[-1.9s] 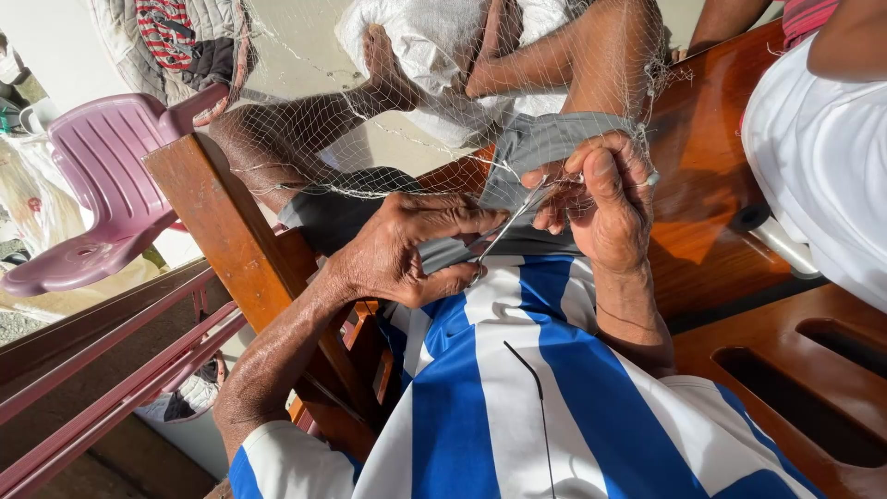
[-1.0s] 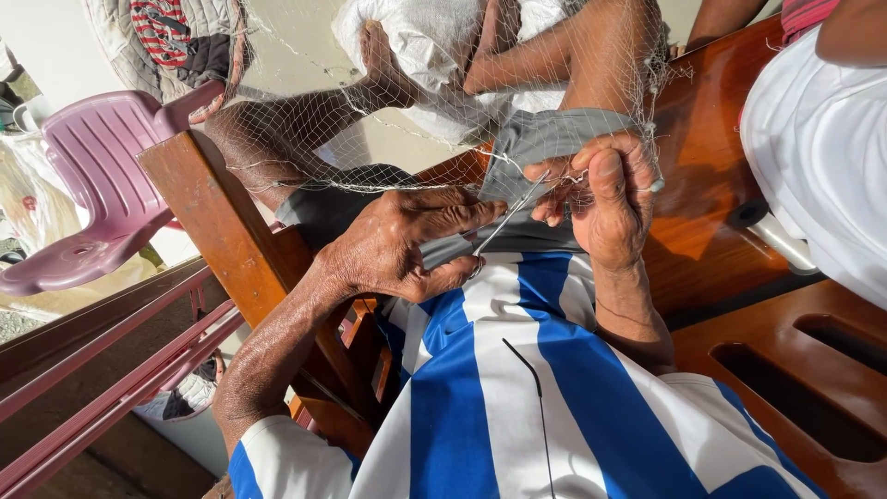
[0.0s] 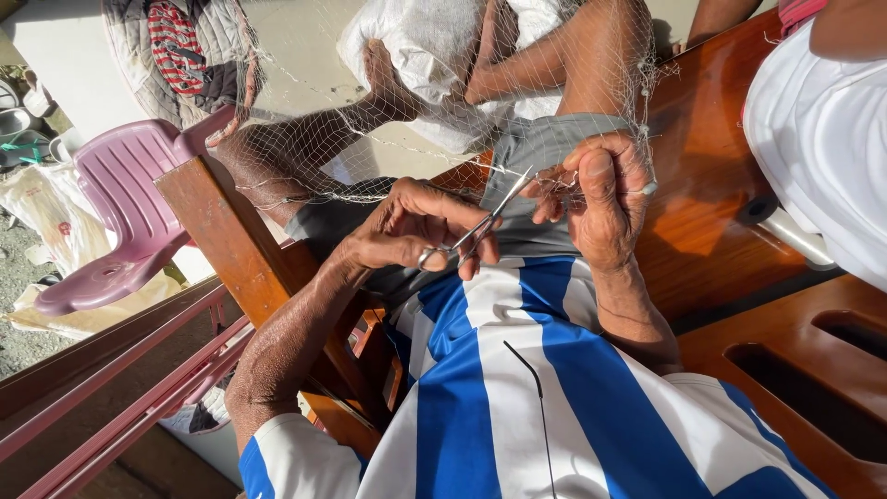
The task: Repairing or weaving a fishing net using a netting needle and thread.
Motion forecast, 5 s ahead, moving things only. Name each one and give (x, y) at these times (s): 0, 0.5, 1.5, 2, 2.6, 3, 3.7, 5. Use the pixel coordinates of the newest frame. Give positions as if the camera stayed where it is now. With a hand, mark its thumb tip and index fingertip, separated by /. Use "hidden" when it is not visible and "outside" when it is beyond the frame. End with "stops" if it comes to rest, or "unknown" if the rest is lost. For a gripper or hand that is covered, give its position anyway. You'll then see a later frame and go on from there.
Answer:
small metal scissors: (482, 225) (472, 219) (517, 229) (493, 240) (506, 262) (488, 256) (467, 231) (469, 226)
white mesh fishing net: (464, 122) (462, 121) (450, 128) (438, 128) (413, 136) (405, 140) (421, 139) (415, 141)
left hand: (430, 268)/(493, 223) (409, 254)/(484, 229) (492, 262)/(515, 226) (462, 264)/(493, 238) (480, 289)/(506, 260) (470, 283)/(486, 255) (453, 279)/(463, 235) (455, 275)/(467, 229)
right hand: (602, 160)/(576, 165) (538, 188)/(529, 165) (586, 144)/(574, 138) (580, 94)/(600, 84) (522, 174)/(460, 154) (495, 182)/(483, 178) (521, 169)/(506, 171) (533, 173)/(516, 173)

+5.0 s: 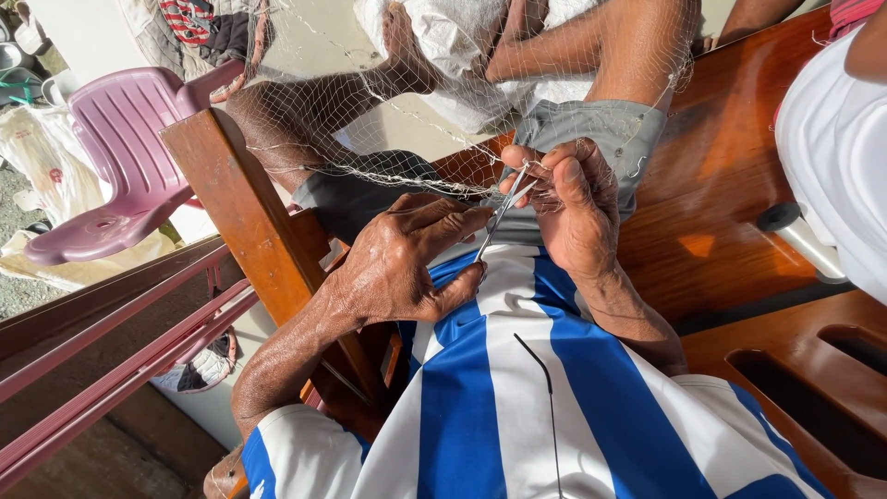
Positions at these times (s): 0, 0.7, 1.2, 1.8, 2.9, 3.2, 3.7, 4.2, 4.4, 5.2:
small metal scissors: (500, 212) (501, 202) (503, 206) (502, 136) (444, 120) (476, 117) (382, 89) (480, 154) (486, 125) (527, 232)
white mesh fishing net: (450, 116) (454, 112) (455, 112) (451, 100) (422, 93) (420, 92) (433, 102) (445, 97) (443, 100) (451, 111)
left hand: (480, 262)/(498, 215) (481, 250)/(499, 200) (464, 233)/(495, 204) (515, 205)/(483, 93) (467, 151)/(428, 92) (496, 161)/(463, 98) (395, 101)/(347, 55) (490, 201)/(475, 148) (495, 172)/(480, 113) (521, 283)/(550, 225)
right hand: (570, 162)/(551, 160) (555, 170)/(541, 170) (563, 160)/(546, 157) (593, 154)/(566, 140) (544, 161)/(552, 160) (542, 159)/(550, 156) (575, 129)/(583, 134) (588, 147)/(588, 151) (573, 156)/(575, 157) (604, 156)/(602, 152)

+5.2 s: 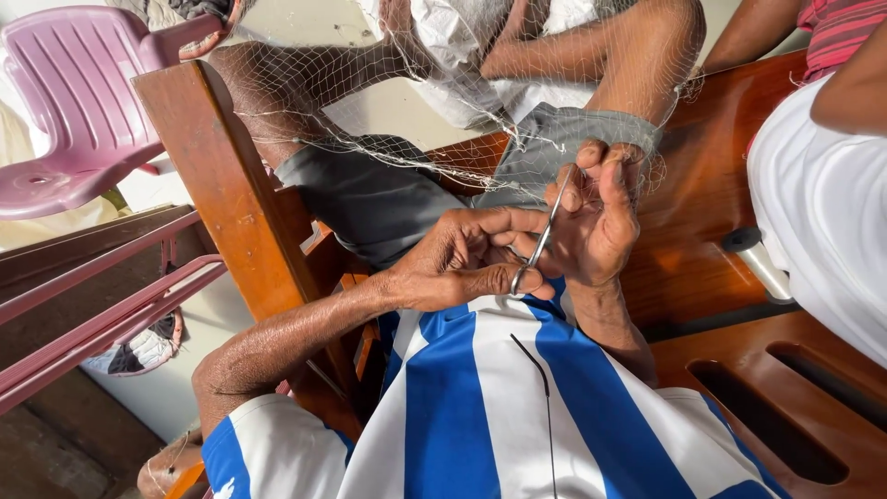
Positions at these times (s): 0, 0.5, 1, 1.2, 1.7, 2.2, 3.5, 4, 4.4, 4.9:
small metal scissors: (545, 233) (546, 213) (536, 245) (494, 183) (482, 158) (426, 154) (447, 211) (471, 234) (455, 221) (457, 220)
white mesh fishing net: (464, 100) (472, 98) (477, 98) (475, 95) (476, 97) (453, 93) (498, 98) (450, 103) (445, 103) (440, 101)
left hand: (536, 285)/(566, 228) (536, 252)/(566, 204) (516, 293)/(547, 244) (501, 232)/(506, 171) (495, 203)/(492, 145) (446, 194)/(433, 133) (410, 269)/(463, 213) (442, 283)/(481, 233) (438, 267)/(470, 213) (447, 266)/(474, 213)
right hand: (613, 164)/(612, 160) (616, 164)/(609, 157) (646, 170)/(614, 166) (607, 183)/(585, 182) (569, 198)/(566, 211) (512, 199)/(492, 176) (561, 202)/(551, 202) (554, 171)/(548, 189) (552, 163)/(548, 180) (533, 163)/(524, 174)

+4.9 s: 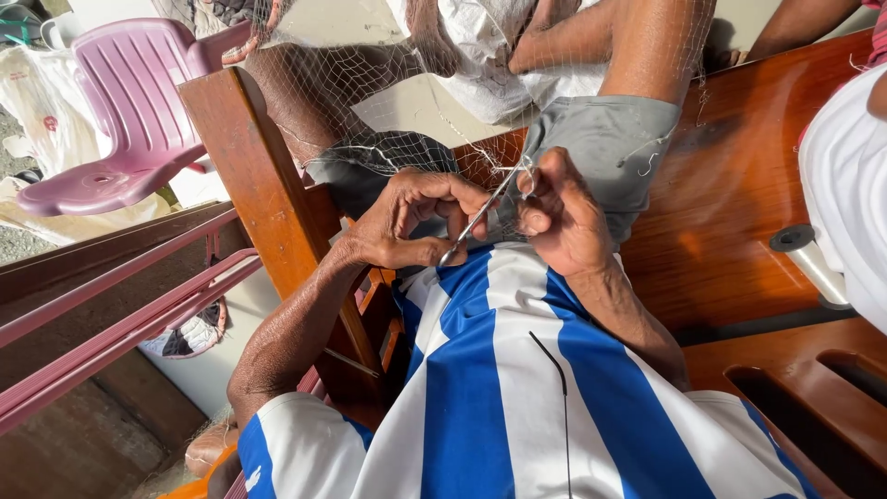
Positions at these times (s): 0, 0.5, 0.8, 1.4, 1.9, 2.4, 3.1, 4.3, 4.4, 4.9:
small metal scissors: (477, 219) (508, 227) (512, 229) (515, 230) (529, 207) (473, 278) (465, 299) (502, 291) (498, 288) (533, 232)
white mesh fishing net: (464, 100) (469, 108) (469, 110) (468, 112) (463, 114) (476, 121) (450, 107) (498, 110) (495, 109) (489, 105)
left hand: (465, 264)/(494, 212) (490, 264)/(518, 221) (494, 264)/(523, 225) (499, 264)/(530, 211) (490, 239)/(523, 213) (434, 301)/(478, 292) (437, 329)/(479, 308) (476, 319)/(525, 287) (475, 314)/(520, 276) (511, 284)/(556, 234)
right hand: (558, 161)/(548, 172) (604, 172)/(588, 191) (615, 193)/(597, 205) (573, 205)/(585, 220) (578, 194)/(586, 212) (659, 162)/(655, 127) (533, 159)/(463, 148) (623, 170)/(590, 173) (620, 168)/(591, 170) (609, 164)/(595, 164)

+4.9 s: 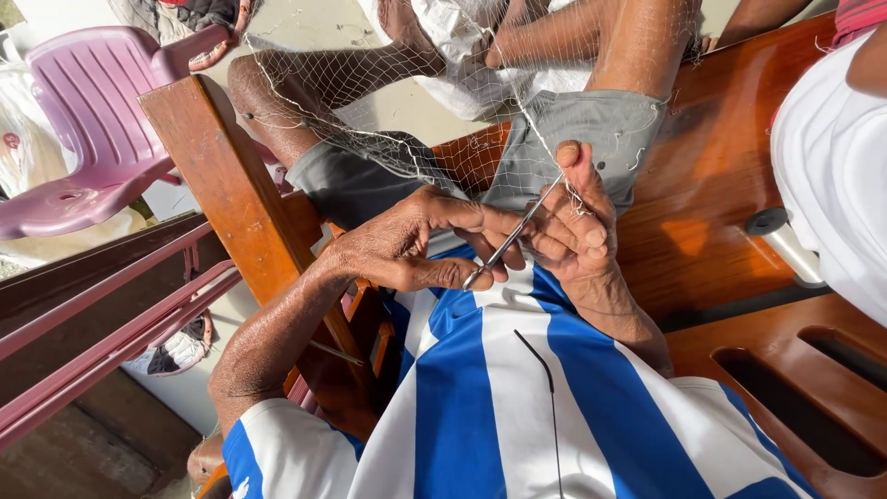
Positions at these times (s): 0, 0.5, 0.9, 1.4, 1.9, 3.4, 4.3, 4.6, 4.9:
small metal scissors: (514, 233) (509, 228) (513, 219) (504, 204) (507, 223) (524, 122) (529, 94) (512, 129) (558, 199)
white mesh fishing net: (464, 104) (462, 105) (461, 105) (461, 101) (454, 103) (455, 84) (444, 78) (467, 80) (479, 74)
left hand: (495, 287)/(537, 234) (493, 281)/(535, 225) (489, 269)/(536, 213) (482, 261)/(527, 202) (482, 272)/(529, 220) (513, 163)/(503, 88) (513, 152)/(511, 112) (521, 185)/(513, 93) (540, 253)/(578, 195)
right hand: (587, 158)/(574, 160) (575, 162)/(564, 159) (561, 190)/(550, 153) (561, 172)/(567, 137) (523, 182)/(528, 142) (558, 176)/(542, 186) (577, 172)/(569, 161) (610, 147)/(602, 151) (629, 136)/(610, 132)

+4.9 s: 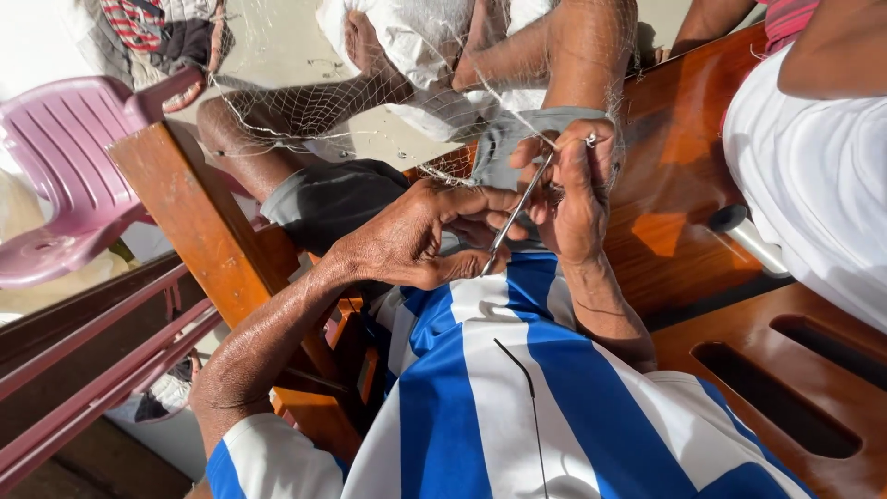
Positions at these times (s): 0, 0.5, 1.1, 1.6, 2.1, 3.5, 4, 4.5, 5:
small metal scissors: (518, 211) (500, 221) (496, 202) (502, 189) (414, 104) (400, 137) (402, 184) (442, 222) (441, 217)
white mesh fishing net: (437, 100) (436, 103) (425, 101) (418, 102) (424, 106) (413, 102) (420, 109) (409, 114) (414, 114)
left hand: (506, 263)/(537, 205) (484, 268)/(514, 212) (467, 238)/(507, 189) (470, 218)/(509, 169) (430, 150)/(422, 105) (415, 180)/(402, 129) (401, 234)/(399, 172) (407, 261)/(437, 212) (404, 249)/(435, 219)
right hand: (581, 148)/(565, 145) (567, 175)/(553, 175) (555, 183)/(544, 183) (556, 189)/(544, 188) (509, 166)/(478, 142) (498, 111)/(480, 130) (496, 143)/(468, 148) (500, 159)/(469, 160) (496, 161)/(463, 157)

